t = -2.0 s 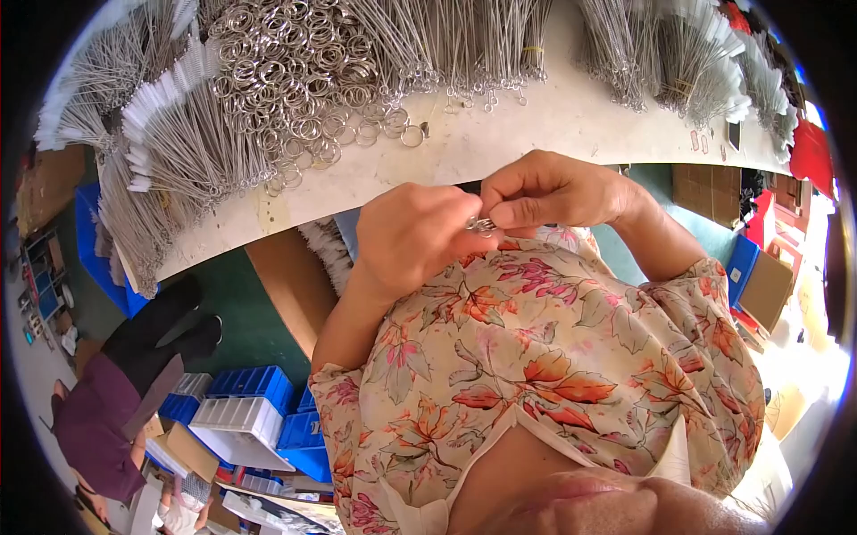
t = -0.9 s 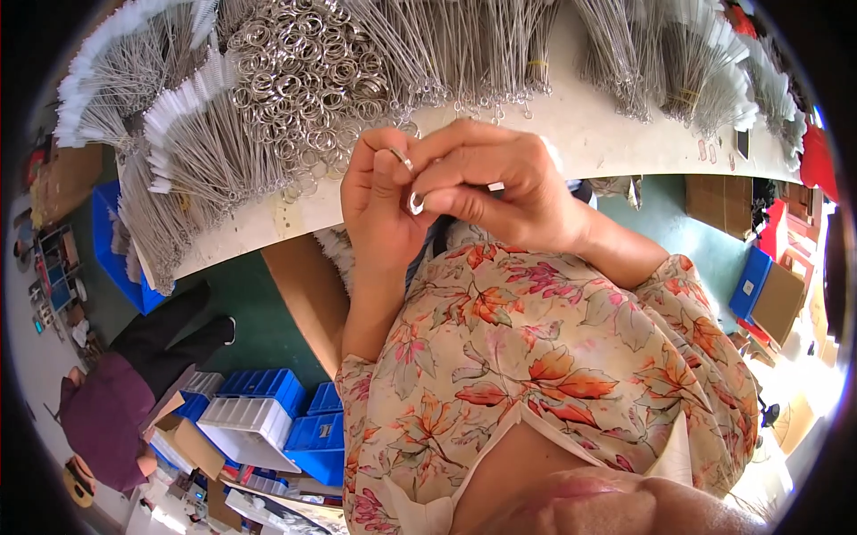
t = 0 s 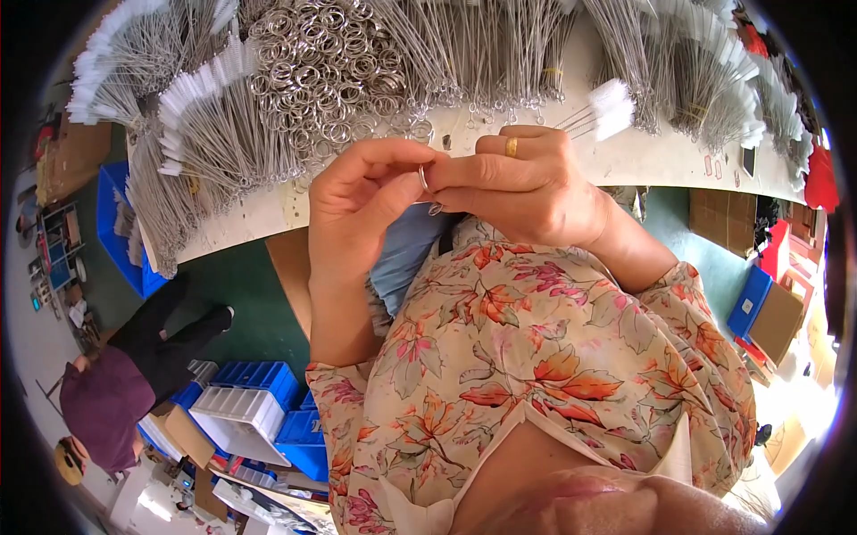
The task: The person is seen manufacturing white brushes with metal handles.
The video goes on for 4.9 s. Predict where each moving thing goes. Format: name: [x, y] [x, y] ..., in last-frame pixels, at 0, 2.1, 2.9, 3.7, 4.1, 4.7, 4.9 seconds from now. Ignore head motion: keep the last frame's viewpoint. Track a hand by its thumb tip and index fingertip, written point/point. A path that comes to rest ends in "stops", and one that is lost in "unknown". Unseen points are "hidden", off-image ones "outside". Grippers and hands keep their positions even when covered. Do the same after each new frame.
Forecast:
bunch of white wire-handled brushes: [576, 123] [498, 140] stops
metal binder ring: [423, 178] hidden [440, 170] [440, 170] [440, 170] [440, 170] hidden
bunch of white wire-handled brushes: hidden outside outside [674, 24] [767, 119] [775, 105] [731, 64]
left hand: [409, 179]/[421, 149] [131, 125]/[133, 131] [157, 188]/[160, 193] [215, 97]/[228, 81] [225, 104]/[241, 89] [337, 65]/[365, 57] [505, 62]/[516, 44]
right hand: [478, 201]/[454, 191] [405, 28]/[419, 20] outside [668, 45]/[664, 29] [787, 106]/[775, 98] [789, 100]/[779, 94] [758, 56]/[731, 42]

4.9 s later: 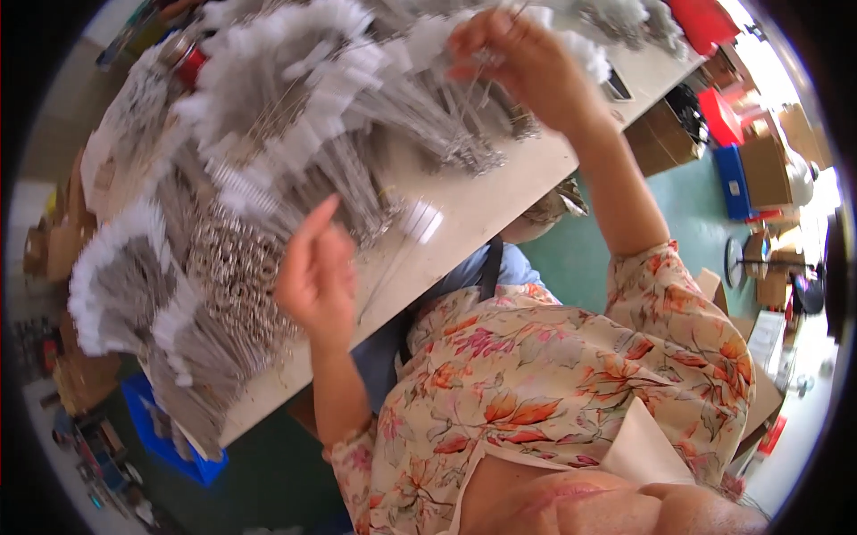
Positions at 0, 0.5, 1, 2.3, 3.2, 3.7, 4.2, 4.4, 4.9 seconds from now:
bunch of white wire-handled brushes: [402, 251] [402, 251] [402, 251] [393, 320] [359, 289] [360, 296] [354, 307] [347, 315] [336, 329]
metal binder ring: hidden hidden hidden [323, 322] [321, 303] [313, 306] [309, 307] [300, 311] [297, 319]
bunch of white wire-handled brushes: [482, 60] [376, 298] [344, 298] [353, 322] [308, 289] [302, 293] [306, 310] [310, 313] [315, 338]
left hand: [323, 235]/[326, 210] [363, 245]/[351, 237] [389, 327]/[322, 241] [312, 331]/[309, 315] [314, 315]/[293, 295] [311, 320]/[277, 300] [304, 320]/[277, 300] [297, 322]/[273, 300] [271, 330]/[278, 318]
right hand: [496, 21]/[467, 39] [353, 190]/[336, 203] [347, 293]/[350, 296] [355, 322]/[355, 323] [310, 289]/[309, 286] [312, 292]/[306, 297] [307, 310]/[303, 306] [314, 317]/[312, 309] [320, 320]/[316, 318]

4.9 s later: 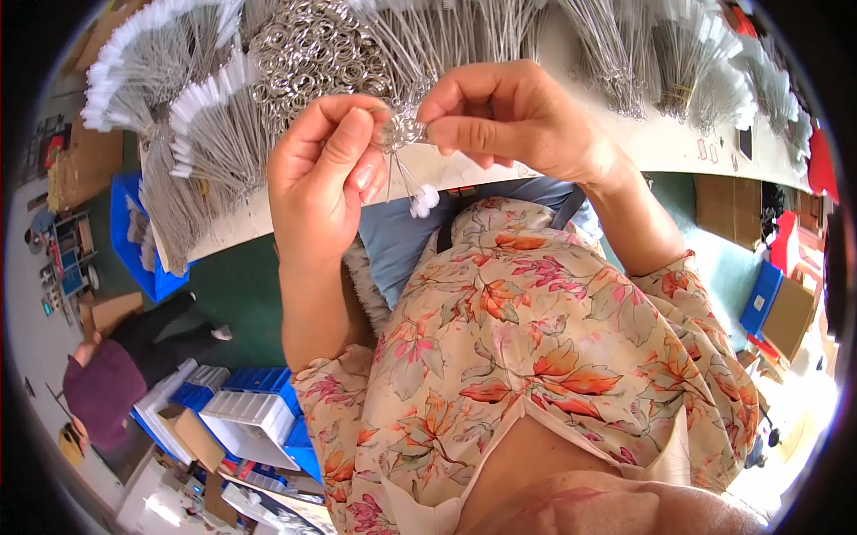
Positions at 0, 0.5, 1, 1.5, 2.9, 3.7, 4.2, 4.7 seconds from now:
bunch of white wire-handled brushes: [412, 171] [359, 216] [252, 299] [339, 301] hidden hidden hidden hidden
metal binder ring: [392, 128] [333, 193] [214, 268] hidden hidden hidden hidden hidden
bunch of white wire-handled brushes: [412, 158] [363, 211] [257, 286] [340, 299] hidden hidden hidden hidden
bunch of white wire-handled brushes: hidden hidden hidden hidden hidden [175, 2] [189, 11] outside
left hand: [359, 118]/[376, 109] [302, 193]/[317, 169] [190, 281]/[202, 262] [348, 256]/[348, 253] [126, 67]/[125, 63] [165, 10]/[159, 25] [190, 26]/[182, 36] [185, 16]/[177, 24]
right hand: [436, 138]/[422, 137] [363, 190]/[350, 187] [293, 212]/[289, 198] [367, 180]/[366, 176] outside unknown

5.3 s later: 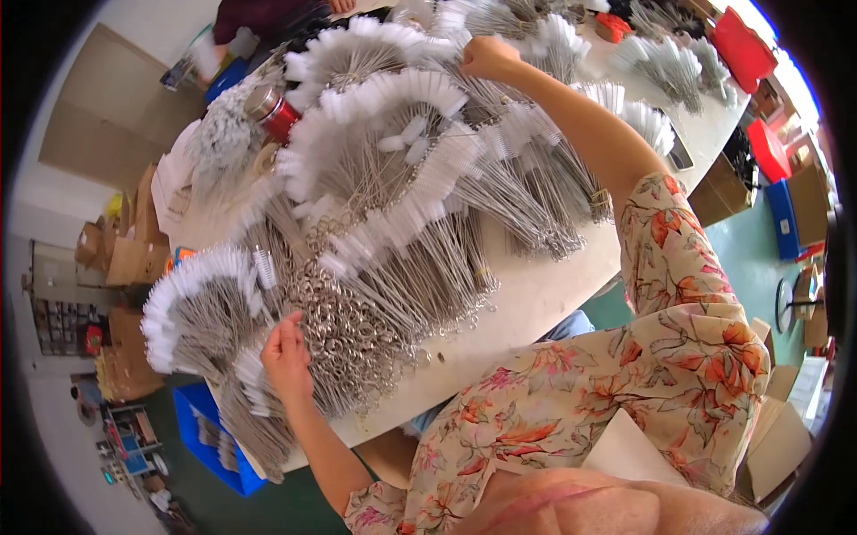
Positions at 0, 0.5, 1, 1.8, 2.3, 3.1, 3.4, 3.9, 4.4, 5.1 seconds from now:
bunch of white wire-handled brushes: [272, 288] [280, 315] [350, 391] [450, 379] [541, 284] [463, 319] [384, 377] [379, 382] [390, 382] [396, 376]
left hand: [282, 321]/[291, 313] [338, 333]/[342, 315] [355, 349]/[349, 350] [443, 385]/[428, 374] [356, 309]/[350, 312] [386, 384]/[375, 366] [380, 389]/[362, 375] [378, 389]/[361, 373] [388, 389]/[372, 375] [392, 383]/[376, 368]
right hand: [468, 68]/[469, 64] [381, 46]/[391, 47] [370, 305]/[357, 306] [442, 374]/[451, 376] [480, 324]/[482, 322] [416, 384]/[403, 386] [385, 380]/[381, 377] [382, 386]/[380, 382] [396, 388]/[396, 385] [397, 381]/[399, 374]

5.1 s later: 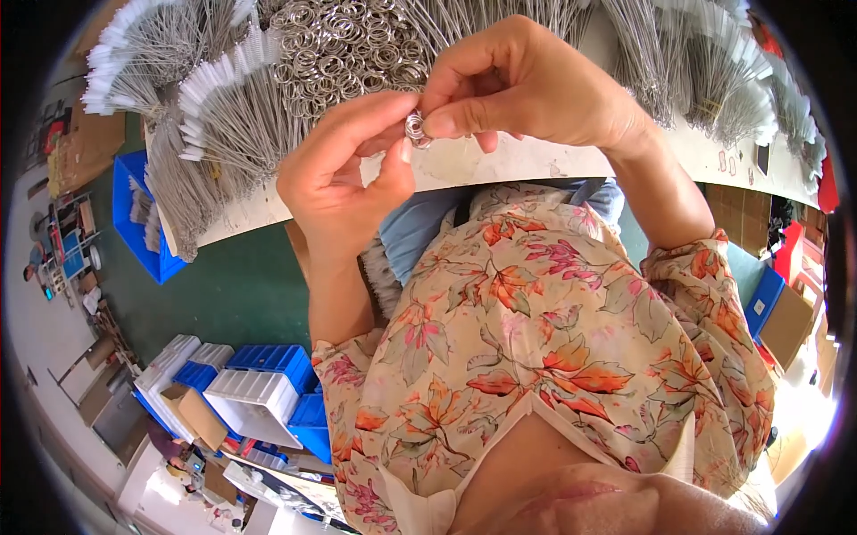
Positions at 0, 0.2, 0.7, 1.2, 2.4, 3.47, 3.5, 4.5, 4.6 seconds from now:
bunch of white wire-handled brushes: [423, 130] [435, 148] [447, 137] [578, 130] [569, 115] stops
metal binder ring: [412, 128] [422, 139] [405, 122] [470, 137] [499, 126] [499, 126] [499, 126] hidden hidden
bunch of white wire-handled brushes: hidden hidden hidden hidden outside outside outside outside [509, 9]
left hand: [406, 141]/[400, 95] [408, 146]/[403, 104] [390, 137]/[385, 93] [364, 129]/[367, 104] [210, 184]/[216, 182] [227, 52]/[227, 40] [230, 53]/[232, 41] [535, 29]/[541, 7] [528, 23]/[523, 5]
right hand: [432, 132]/[435, 127] [445, 143]/[447, 142] [434, 113]/[426, 110] [496, 144]/[483, 136] outside outside [698, 3]/[692, 2] outside [550, 26]/outside

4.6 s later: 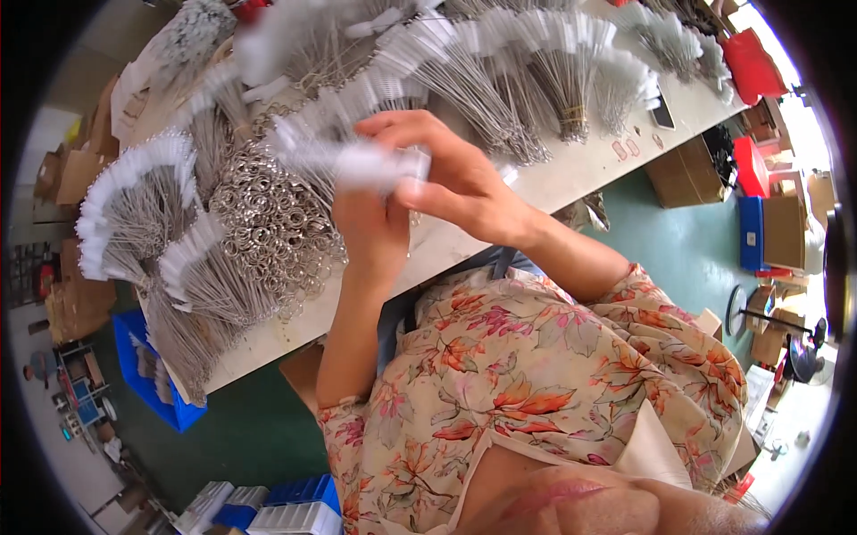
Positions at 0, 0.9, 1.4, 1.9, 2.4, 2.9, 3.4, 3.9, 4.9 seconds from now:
bunch of white wire-handled brushes: [501, 179] [501, 179] [462, 202] [389, 275] [386, 265] [393, 265] [394, 272] [389, 277] [357, 296]
metal binder ring: hidden hidden [401, 244] [373, 277] [354, 268] [356, 272] [358, 281] [354, 280] [323, 293]
bunch of white wire-handled brushes: [375, 166] [400, 242] [578, 187] [401, 272] [362, 255] [368, 258] [369, 269] [384, 283] [353, 305]
left hand: [399, 164]/[389, 148] [416, 256]/[395, 227] [406, 249]/[393, 254] [367, 279]/[371, 260] [358, 271]/[335, 247] [358, 269]/[343, 244] [362, 280]/[340, 251] [353, 281]/[343, 254] [301, 279]/[306, 259]
right hand: [406, 175]/[380, 145] [411, 239]/[417, 252] [509, 213]/[508, 212] [409, 269]/[403, 269] [369, 251]/[367, 262] [373, 255]/[374, 254] [376, 270]/[377, 269] [383, 283]/[378, 278] [344, 276]/[338, 275]

